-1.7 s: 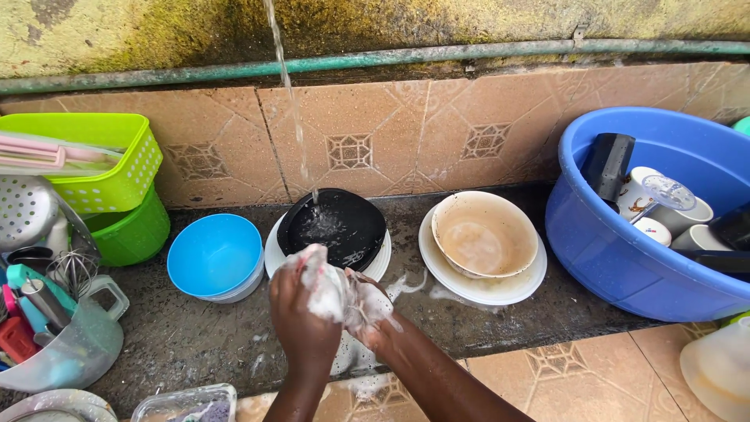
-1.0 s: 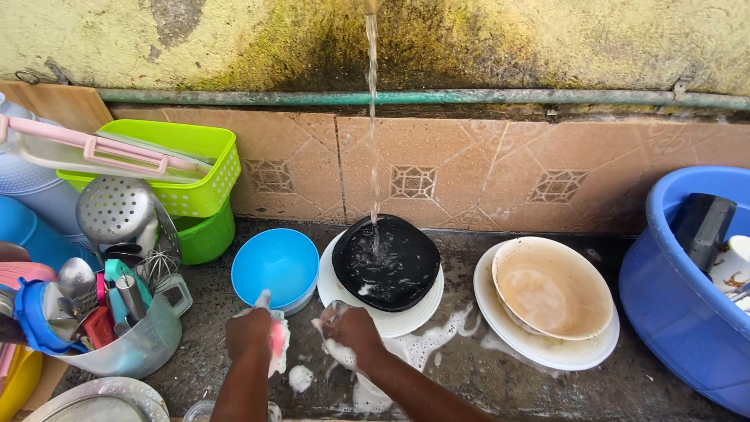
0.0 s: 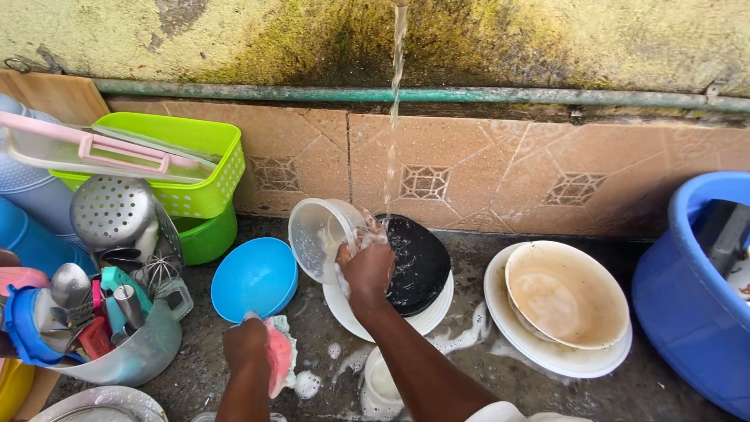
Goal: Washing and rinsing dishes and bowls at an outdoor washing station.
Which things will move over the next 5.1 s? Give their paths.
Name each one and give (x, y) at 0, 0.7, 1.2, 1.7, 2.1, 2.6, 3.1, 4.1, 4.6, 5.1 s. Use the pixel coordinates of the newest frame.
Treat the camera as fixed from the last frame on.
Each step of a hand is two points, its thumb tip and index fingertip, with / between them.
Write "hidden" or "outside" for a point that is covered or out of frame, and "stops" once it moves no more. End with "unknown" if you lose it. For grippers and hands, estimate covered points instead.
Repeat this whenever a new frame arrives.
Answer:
pink and green sponge: (279, 356) (285, 348) (409, 344) (371, 308) (387, 328) (371, 320) (363, 308) (378, 297) (413, 347) (385, 324)
round clear plastic container: (326, 239) (325, 299) (380, 324) (400, 315) (423, 337) (398, 321) (400, 312) (393, 368) (393, 330) (375, 363)
left hand: (252, 316)/(254, 332) (257, 307)/(289, 313) (404, 351)/(394, 320) (362, 343)/(382, 321) (381, 364)/(396, 350) (374, 354)/(396, 348) (369, 344)/(381, 335) (346, 333)/(365, 319) (422, 382)/(411, 349) (382, 332)/(379, 318)
right hand: (343, 243)/(364, 217) (358, 296)/(357, 296) (420, 296)/(408, 276) (419, 276)/(407, 273) (420, 282)/(409, 279) (397, 274)/(391, 289) (397, 279)/(394, 273) (396, 301)/(390, 309) (416, 292)/(403, 281) (397, 308)/(382, 289)

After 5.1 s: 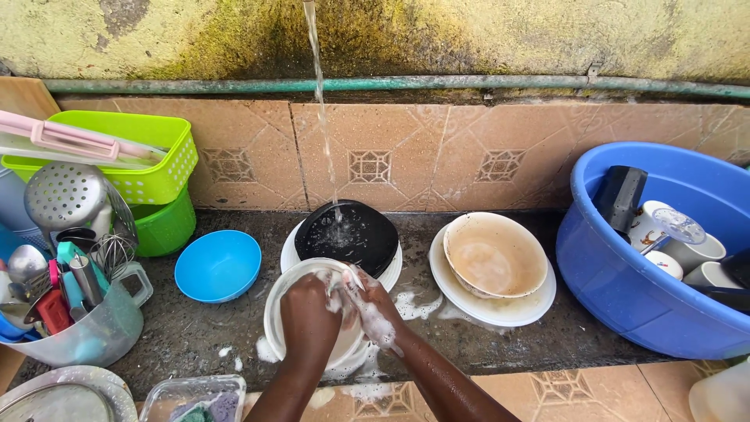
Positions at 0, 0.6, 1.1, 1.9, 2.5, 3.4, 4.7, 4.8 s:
pink and green sponge: (336, 293) (355, 315) (347, 298) (362, 324) (360, 310) (351, 315) (347, 304) (333, 295)
round clear plastic container: (314, 312) (323, 311) (325, 306) (335, 320) (335, 299) (338, 287) (329, 306) (325, 301)
left hand: (334, 300)/(330, 288) (348, 324)/(353, 306) (355, 306)/(346, 294) (352, 335)/(352, 326) (368, 329)/(363, 309) (351, 333)/(350, 323) (364, 348)/(353, 320) (359, 343)/(341, 310)
right hand: (346, 277)/(335, 265) (352, 270)/(340, 263) (361, 270)/(353, 265) (361, 276)/(345, 285) (358, 270)/(353, 261) (352, 255)/(357, 247) (345, 271)/(342, 275) (335, 270)/(343, 266)

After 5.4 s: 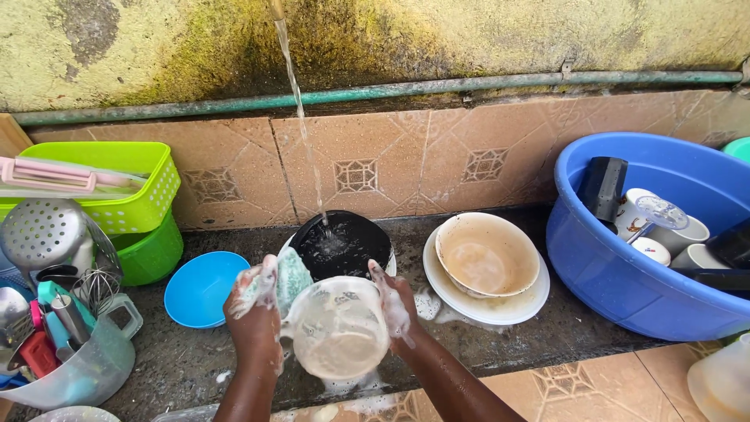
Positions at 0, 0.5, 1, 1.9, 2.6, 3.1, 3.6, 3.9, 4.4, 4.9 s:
pink and green sponge: (288, 279) (285, 272) (291, 277) (314, 260) (356, 282) (292, 275) (290, 326) (306, 313) (352, 304) (352, 310)
round clear plastic container: (339, 327) (334, 304) (334, 300) (297, 311) (335, 281) (339, 284) (343, 281) (338, 275) (329, 298) (330, 297)
left hand: (270, 264)/(272, 268) (285, 285)/(279, 266) (288, 266)/(297, 254) (335, 291)/(333, 278) (361, 329)/(368, 299) (297, 281)/(294, 247) (315, 329)/(278, 292) (325, 301)/(317, 277) (343, 343)/(329, 298) (374, 378)/(362, 323)
right hand: (383, 271)/(363, 277) (386, 255)/(384, 284) (381, 252)/(342, 259) (352, 267)/(328, 262) (386, 260)/(358, 244) (395, 264)/(366, 254) (381, 270)/(353, 266) (367, 268)/(338, 275) (373, 279)/(357, 273) (368, 285)/(355, 270)

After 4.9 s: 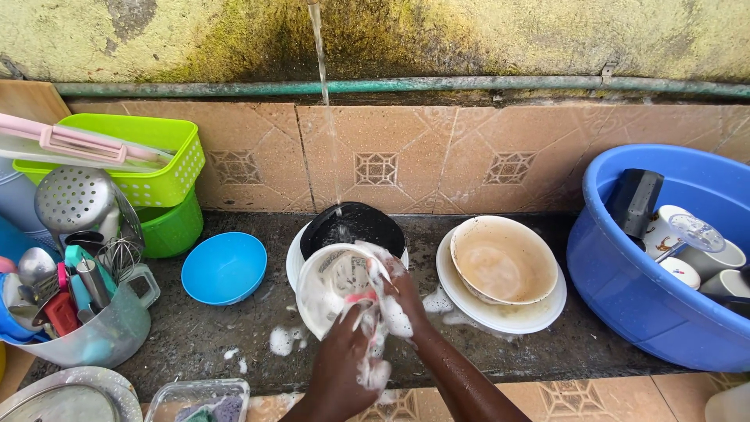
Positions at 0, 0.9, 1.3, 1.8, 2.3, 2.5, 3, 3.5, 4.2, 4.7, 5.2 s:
pink and green sponge: (361, 305) (365, 311) (359, 299) (350, 307) (339, 310) (361, 321) (363, 315) (320, 284) (368, 328) (343, 314) (349, 310)
round clear plastic container: (340, 290) (336, 286) (330, 282) (329, 292) (327, 286) (330, 301) (333, 298) (347, 301) (339, 309) (343, 322) (338, 325)
left hand: (378, 374)/(370, 318) (349, 344)/(349, 317) (370, 316)/(366, 294) (366, 330)/(364, 319) (331, 338)/(345, 323) (365, 339)/(359, 325) (374, 330)/(367, 322) (313, 326)/(324, 316) (369, 346)/(375, 329) (335, 322)/(341, 312) (348, 323)/(346, 320)
right hand: (378, 282)/(367, 266) (364, 265)/(355, 258) (362, 258)/(352, 279) (356, 281)/(368, 284) (350, 268)/(353, 272) (360, 280)/(360, 279) (363, 283)/(359, 290) (371, 265)/(355, 264) (378, 273)/(361, 276) (375, 292)/(361, 277) (350, 303)/(352, 275)

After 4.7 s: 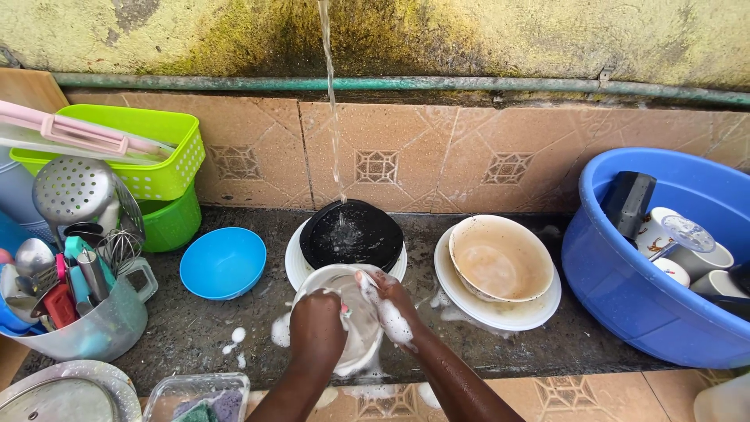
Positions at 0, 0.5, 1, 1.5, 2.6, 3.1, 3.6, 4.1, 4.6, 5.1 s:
pink and green sponge: (339, 309) (345, 306) (340, 279) (370, 327) (234, 282) (213, 274) (311, 261) (335, 245) (338, 268) (373, 275)
round clear plastic container: (339, 316) (335, 319) (359, 299) (345, 300) (279, 332) stops
small blue plastic bowl: (223, 263) (223, 263) (223, 263) (223, 263) (223, 263) (232, 249) (280, 247) (316, 278) (343, 276) (343, 280)
left hand: (331, 317)/(337, 307) (344, 319)/(342, 316) (322, 324)/(339, 310) (383, 341)/(376, 324) (237, 282)/(230, 274) (247, 256)/(240, 251) (309, 287)/(310, 275) (304, 284)/(319, 273) (348, 293)/(352, 282) (368, 313)/(378, 299)
right hand: (370, 288)/(357, 273) (346, 298)/(348, 271) (378, 268)/(373, 261) (367, 278)/(369, 265) (283, 292)/(284, 277) (267, 255)/(288, 246) (317, 234)/(319, 222) (361, 241)/(342, 249) (389, 253)/(372, 246) (397, 257)/(371, 255)

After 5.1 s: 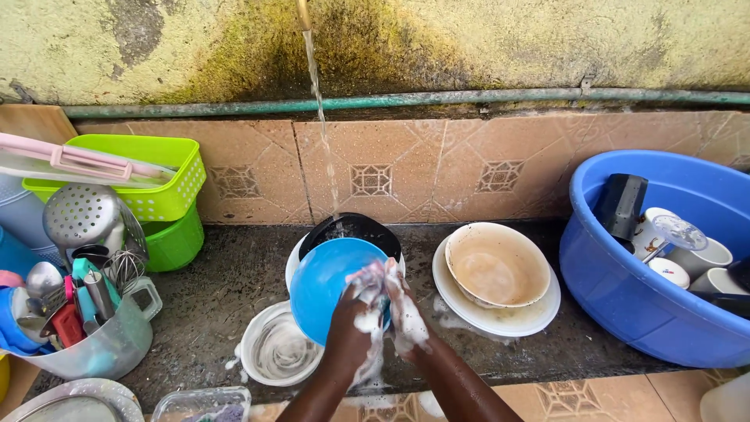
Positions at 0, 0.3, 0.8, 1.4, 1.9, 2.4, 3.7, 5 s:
pink and green sponge: (369, 285) (378, 303) (365, 319) (324, 327) (314, 316) (313, 312) (321, 280) (316, 251)
small blue plastic bowl: (340, 291) (346, 286) (333, 308) (334, 317) (333, 314) (326, 300) (317, 306) (326, 322)
left hand: (366, 323)/(375, 309) (384, 322)/(380, 304) (370, 338)/(368, 305) (323, 364)/(339, 349) (326, 356)/(334, 340) (317, 352)/(327, 336) (328, 310)/(330, 303) (333, 266)/(345, 260)
right hand: (392, 267)/(367, 266) (395, 264)/(380, 267) (371, 277)/(363, 279) (357, 252)/(344, 269) (345, 259)/(342, 273) (356, 265)/(355, 258) (355, 266)/(335, 263) (368, 279)/(334, 291)

